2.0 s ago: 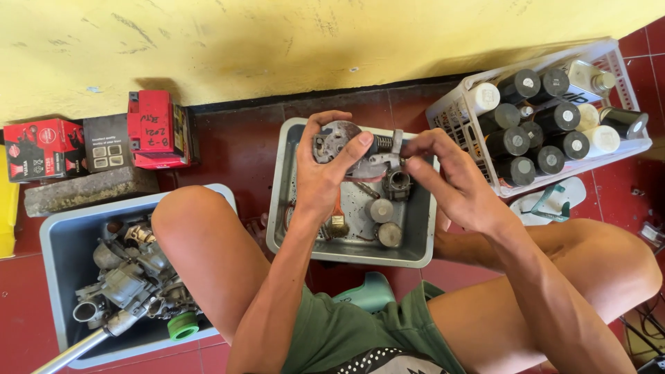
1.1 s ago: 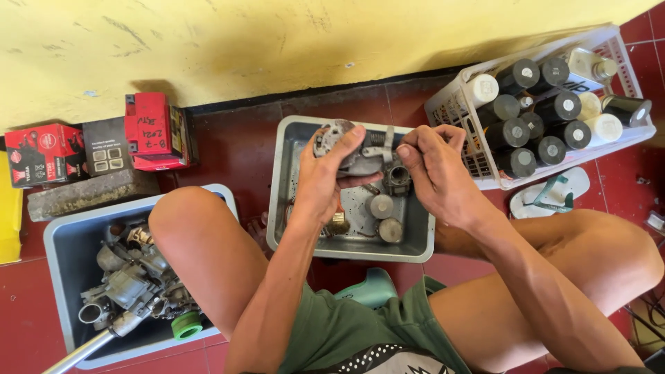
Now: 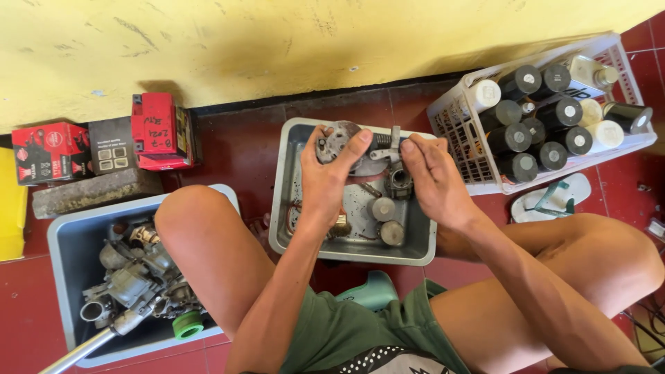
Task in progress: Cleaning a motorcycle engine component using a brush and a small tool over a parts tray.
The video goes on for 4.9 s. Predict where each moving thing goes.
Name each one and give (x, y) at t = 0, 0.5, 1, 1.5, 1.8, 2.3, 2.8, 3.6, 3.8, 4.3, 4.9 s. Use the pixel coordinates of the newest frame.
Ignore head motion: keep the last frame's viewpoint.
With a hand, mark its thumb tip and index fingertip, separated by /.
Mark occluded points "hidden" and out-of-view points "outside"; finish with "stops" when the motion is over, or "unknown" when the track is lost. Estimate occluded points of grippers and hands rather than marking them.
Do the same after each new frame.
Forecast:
grey metal throttle housing with spring: (356, 149) (354, 145) (361, 156) (360, 145) (364, 147) (357, 143) (354, 147) (344, 154) (349, 183) (356, 173) (377, 166)
left hand: (358, 129)/(343, 132) (368, 129)/(351, 128) (390, 155)/(355, 139) (375, 126)/(352, 125) (373, 130)/(362, 130) (360, 122)/(353, 127) (365, 128)/(352, 126) (359, 144)/(322, 144) (368, 187)/(334, 178) (371, 177)/(362, 174) (389, 173)/(371, 163)
right hand: (407, 141)/(405, 172) (409, 152)/(407, 157) (403, 155)/(414, 179) (443, 120)/(424, 146) (410, 145)/(418, 172) (415, 138)/(409, 167) (411, 144)/(408, 159) (544, 86)/(509, 124) (581, 103)/(571, 127) (548, 178)/(550, 155) (542, 216)/(540, 187)

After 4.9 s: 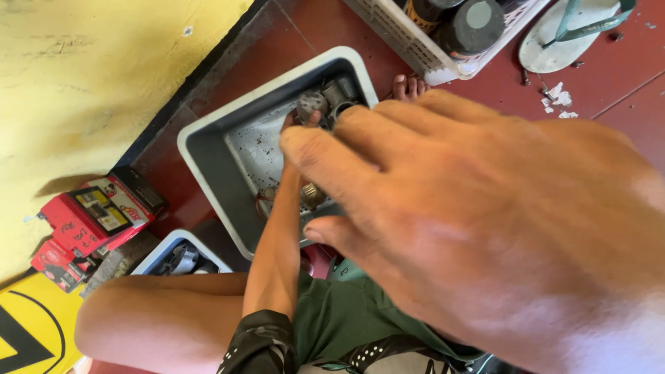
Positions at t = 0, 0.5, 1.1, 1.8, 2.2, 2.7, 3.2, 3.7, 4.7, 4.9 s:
grey metal throttle housing with spring: (312, 106) (318, 128) (306, 119) (247, 153) (230, 145) stops
grey metal throttle housing with round pulley: hidden hidden hidden hidden hidden outside (157, 275) (185, 238) (65, 337) outside
left hand: (327, 109)/(306, 105) (333, 121)/(313, 111) (318, 129)/(295, 122) (264, 174)/(256, 163) (250, 164)/(230, 166) outside (158, 316)/(134, 313) (180, 289)/(154, 296) (38, 363)/(69, 324) outside
right hand: (350, 263)/(336, 209) (310, 246)/(289, 184) (300, 211)/(280, 141) (313, 201)/(284, 135) (305, 168)/(278, 105) outside (162, 268)/(156, 261) (194, 234)/(189, 231) (64, 314)/(79, 300) outside

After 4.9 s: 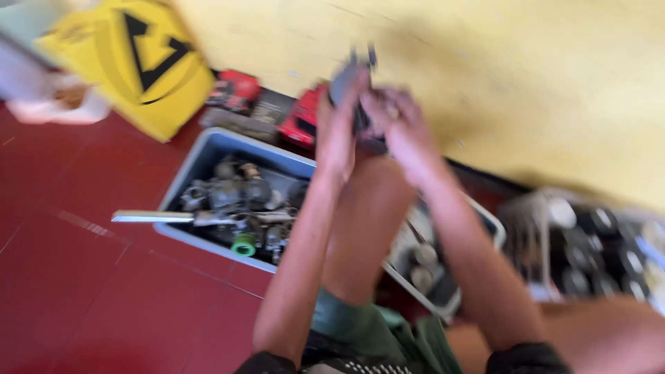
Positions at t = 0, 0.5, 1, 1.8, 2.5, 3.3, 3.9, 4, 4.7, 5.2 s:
grey metal throttle housing with round pulley: (351, 88) (473, 80) (430, 71) (374, 42) (406, 46) (457, 107) (465, 117) (453, 119) (453, 115) (461, 131)
orange-handled paintbrush: (397, 229) (397, 229) (390, 214) (418, 225) (439, 227) (517, 125) (506, 139) (493, 136) (548, 125) (518, 122)
left hand: (361, 77)/(356, 72) (461, 46)/(469, 56) (410, 44)/(425, 64) (352, 21)/(371, 30) (383, 24)/(401, 34) (440, 95)/(457, 107) (448, 102)/(466, 110) (438, 104)/(456, 115) (434, 104)/(450, 105) (442, 121)/(461, 124)
right hand: (367, 95)/(362, 92) (429, 211)/(427, 202) (383, 223)/(386, 225) (415, 226)/(418, 232) (437, 226)/(437, 229) (488, 141)/(486, 127) (498, 140)/(488, 118) (474, 154)/(460, 138) (525, 140)/(528, 139) (486, 145)/(480, 139)

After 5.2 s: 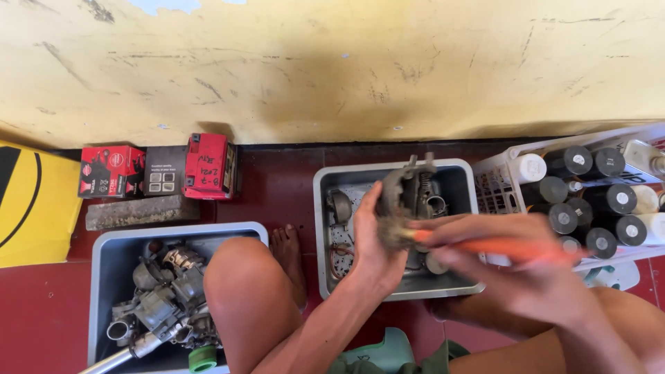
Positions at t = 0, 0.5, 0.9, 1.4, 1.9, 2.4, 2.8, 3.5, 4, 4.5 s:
grey metal throttle housing with round pulley: (404, 199) (400, 200) (392, 198) (404, 198) (396, 191) (394, 183) (411, 181) (400, 173) (395, 184) (396, 193)
orange-handled paintbrush: (473, 242) (446, 221) (467, 230) (486, 214) (553, 237) (442, 240) (439, 230) (443, 237) (584, 197) (494, 257)
left hand: (378, 183)/(403, 183) (376, 186)/(403, 181) (368, 187)/(382, 176) (375, 184)/(397, 168) (366, 177)/(396, 155) (382, 176)/(385, 159) (418, 192)/(408, 159) (381, 174)/(389, 157) (357, 159)/(389, 152) (386, 175)/(385, 172)
right hand: (437, 262)/(428, 257) (438, 240)/(421, 222) (425, 234)/(423, 232) (441, 214)/(444, 214) (531, 219)/(507, 207) (409, 232)/(396, 200) (394, 222)/(393, 236) (386, 228)/(388, 206) (660, 186)/(578, 172) (465, 238)/(442, 222)

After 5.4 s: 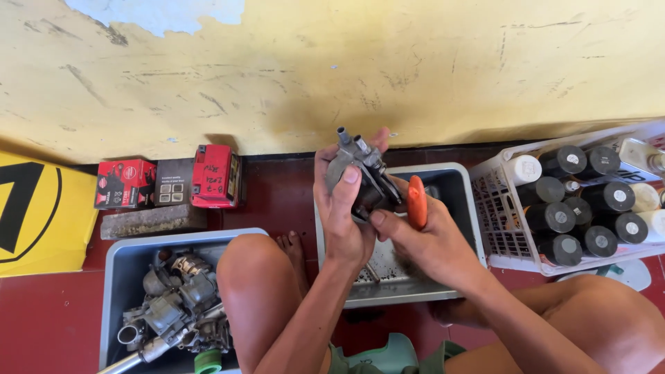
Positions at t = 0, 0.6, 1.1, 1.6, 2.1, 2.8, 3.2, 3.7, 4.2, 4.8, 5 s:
grey metal throttle housing with round pulley: (361, 178) (380, 185) (389, 182) (391, 198) (364, 188) (369, 198) (386, 162) (359, 182) (380, 195) (374, 185) (388, 186)
orange-handled paintbrush: (417, 213) (438, 245) (451, 242) (473, 269) (507, 219) (407, 245) (443, 206) (419, 233) (423, 258) (425, 233) (426, 223)
left hand: (349, 167)/(348, 155) (341, 162)/(375, 167) (355, 159)/(370, 170) (368, 160)/(391, 175) (324, 157)/(375, 153) (307, 161)/(384, 160) (339, 182)/(419, 154) (309, 160)/(395, 148) (332, 163)/(400, 162) (338, 155)/(397, 154) (345, 163)/(397, 149)
right hand: (373, 221)/(371, 184) (418, 228)/(406, 227) (433, 220)/(415, 209) (426, 255)/(413, 268) (460, 194)/(438, 197) (351, 245)/(414, 231) (382, 199)/(426, 218) (357, 257)/(415, 188) (354, 246)/(424, 167) (359, 244)/(415, 152) (361, 257)/(422, 152)

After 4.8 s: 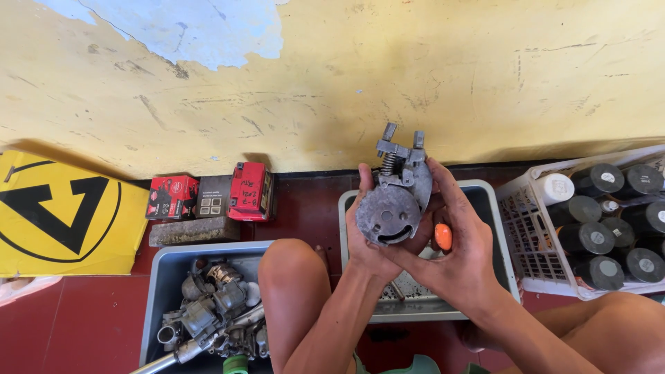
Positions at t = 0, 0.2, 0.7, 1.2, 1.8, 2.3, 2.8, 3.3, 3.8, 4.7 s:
grey metal throttle housing with round pulley: (395, 192) (409, 193) (416, 205) (397, 201) (372, 196) (392, 203) (401, 204) (387, 201) (368, 196) (389, 194)
orange-handled paintbrush: (443, 237) (444, 227) (450, 239) (434, 232) (420, 235) (439, 242) (447, 244) (438, 238) (417, 269) hidden
left hand: (363, 165)/(417, 164) (369, 172)/(418, 160) (373, 170)/(424, 165) (372, 174)/(405, 160) (331, 166)/(368, 161) (366, 168)/(379, 158) (379, 164)/(408, 173) (367, 170)/(415, 180) (344, 164)/(385, 162) (359, 161)/(414, 160)
right hand: (380, 246)/(433, 162) (382, 258)/(440, 162) (372, 250)/(459, 170) (367, 256)/(428, 160) (386, 243)/(411, 225) (405, 252)/(425, 213) (414, 252)/(437, 222) (403, 250)/(427, 218) (402, 270)/(414, 250) (363, 236)/(425, 193)

